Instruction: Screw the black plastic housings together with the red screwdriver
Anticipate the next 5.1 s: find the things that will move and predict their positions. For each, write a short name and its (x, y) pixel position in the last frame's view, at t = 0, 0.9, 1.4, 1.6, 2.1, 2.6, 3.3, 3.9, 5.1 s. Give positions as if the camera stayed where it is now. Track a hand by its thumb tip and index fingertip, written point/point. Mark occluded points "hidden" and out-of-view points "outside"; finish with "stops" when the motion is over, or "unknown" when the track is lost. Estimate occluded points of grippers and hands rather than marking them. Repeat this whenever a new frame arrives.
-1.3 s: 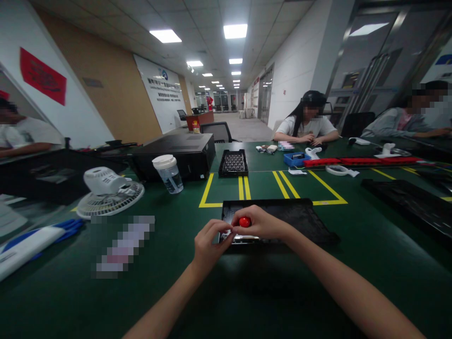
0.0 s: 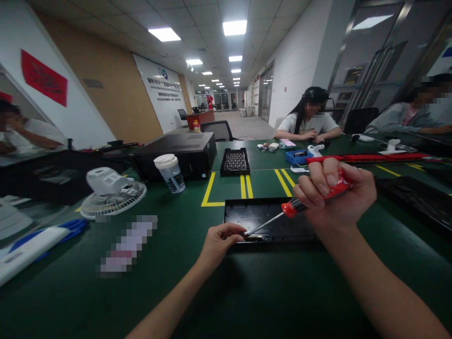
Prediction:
red and black screwdriver: (292, 208) (286, 216) (284, 226) (282, 223) (273, 204) (243, 203) (237, 208) (235, 209) (233, 211)
left hand: (243, 237)/(244, 232) (244, 238)/(247, 236) (245, 239)/(250, 239) (243, 237)/(251, 230) (226, 225)/(227, 219) stops
right hand: (346, 164)/(338, 186) (348, 176)/(342, 203) (351, 199)/(341, 227) (347, 195)/(338, 222) (302, 166)/(291, 177) (250, 169)/(244, 176) (238, 175)/(234, 182) (236, 178)/(232, 184) (232, 183)/(227, 190)

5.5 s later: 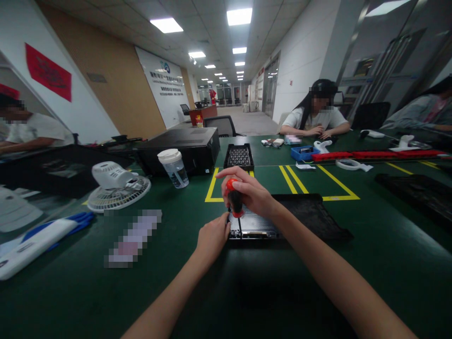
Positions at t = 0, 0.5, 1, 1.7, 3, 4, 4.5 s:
right hand: (235, 184)/(223, 182) (237, 185)/(236, 180) (234, 187)/(244, 180) (229, 190)/(245, 182) (243, 178)/(238, 185) (243, 180)/(233, 182) (239, 187)/(233, 185)

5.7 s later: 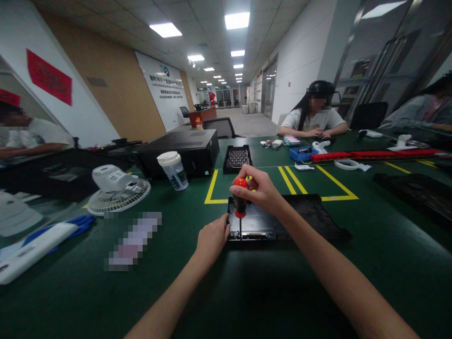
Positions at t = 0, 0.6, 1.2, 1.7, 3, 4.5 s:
right hand: (232, 192)/(241, 186) (229, 191)/(244, 185) (226, 188)/(246, 187) (228, 185)/(249, 191) (237, 179)/(242, 180) (236, 187)/(236, 183)

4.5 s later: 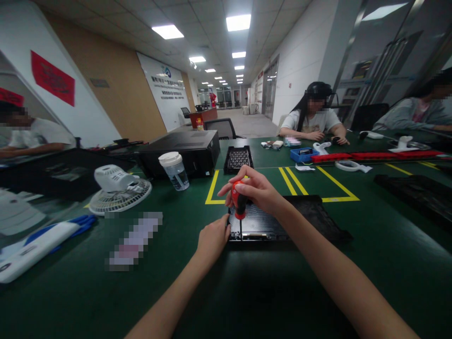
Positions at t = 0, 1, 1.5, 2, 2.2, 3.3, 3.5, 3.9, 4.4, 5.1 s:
right hand: (238, 188)/(238, 184) (230, 187)/(238, 185) (228, 188)/(242, 188) (229, 188)/(245, 188) (229, 188)/(245, 188) (243, 184)/(248, 193) (240, 183)/(244, 189) (233, 186)/(222, 183) (240, 182)/(221, 176) (241, 184)/(231, 186)

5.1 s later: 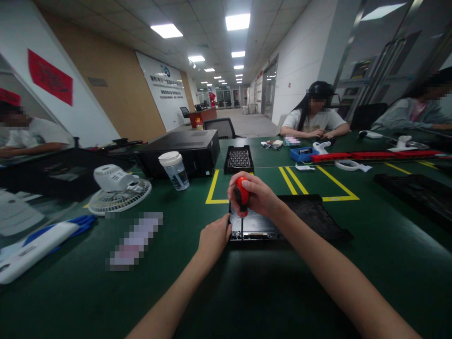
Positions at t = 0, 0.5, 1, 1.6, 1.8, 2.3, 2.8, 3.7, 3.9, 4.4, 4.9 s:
right hand: (243, 183)/(233, 185) (240, 185)/(233, 186) (241, 182)/(234, 186) (242, 183)/(230, 186) (242, 184)/(230, 186) (243, 185)/(233, 184) (241, 190)/(236, 184) (240, 191)/(244, 187) (240, 191)/(245, 187) (236, 191)/(245, 187) (233, 190)/(246, 188)

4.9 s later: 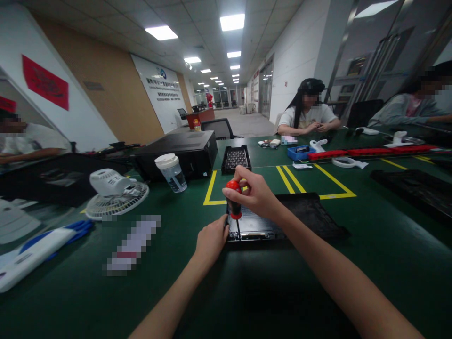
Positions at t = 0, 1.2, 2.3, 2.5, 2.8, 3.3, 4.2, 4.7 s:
right hand: (225, 192)/(238, 189) (224, 187)/(242, 191) (224, 187)/(241, 188) (221, 191)/(237, 185) (220, 193)/(226, 185) (224, 196)/(226, 193) (234, 189)/(228, 192) (236, 190)/(234, 188)

